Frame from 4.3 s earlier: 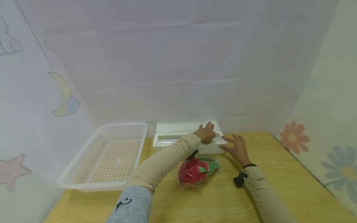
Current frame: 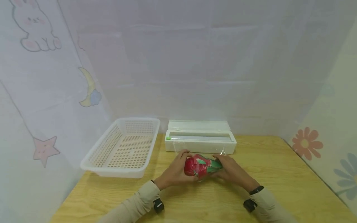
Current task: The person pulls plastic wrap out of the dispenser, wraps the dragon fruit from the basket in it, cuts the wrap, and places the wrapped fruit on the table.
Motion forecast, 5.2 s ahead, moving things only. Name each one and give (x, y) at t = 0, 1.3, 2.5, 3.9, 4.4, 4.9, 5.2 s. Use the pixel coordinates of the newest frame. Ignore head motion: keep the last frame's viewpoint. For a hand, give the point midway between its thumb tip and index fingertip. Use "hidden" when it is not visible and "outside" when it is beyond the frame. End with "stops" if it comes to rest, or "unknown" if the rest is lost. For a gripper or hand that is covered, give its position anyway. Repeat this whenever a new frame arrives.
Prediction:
red and green dragon fruit: (200, 166) (195, 164) (195, 161) (196, 160) (196, 160) (196, 163) (194, 165)
clear plastic wrap sheet: (201, 165) (193, 165) (195, 162) (196, 161) (196, 161) (196, 164) (195, 166)
right hand: (216, 166) (214, 161) (217, 170) (216, 169) (216, 169) (215, 172) (213, 173)

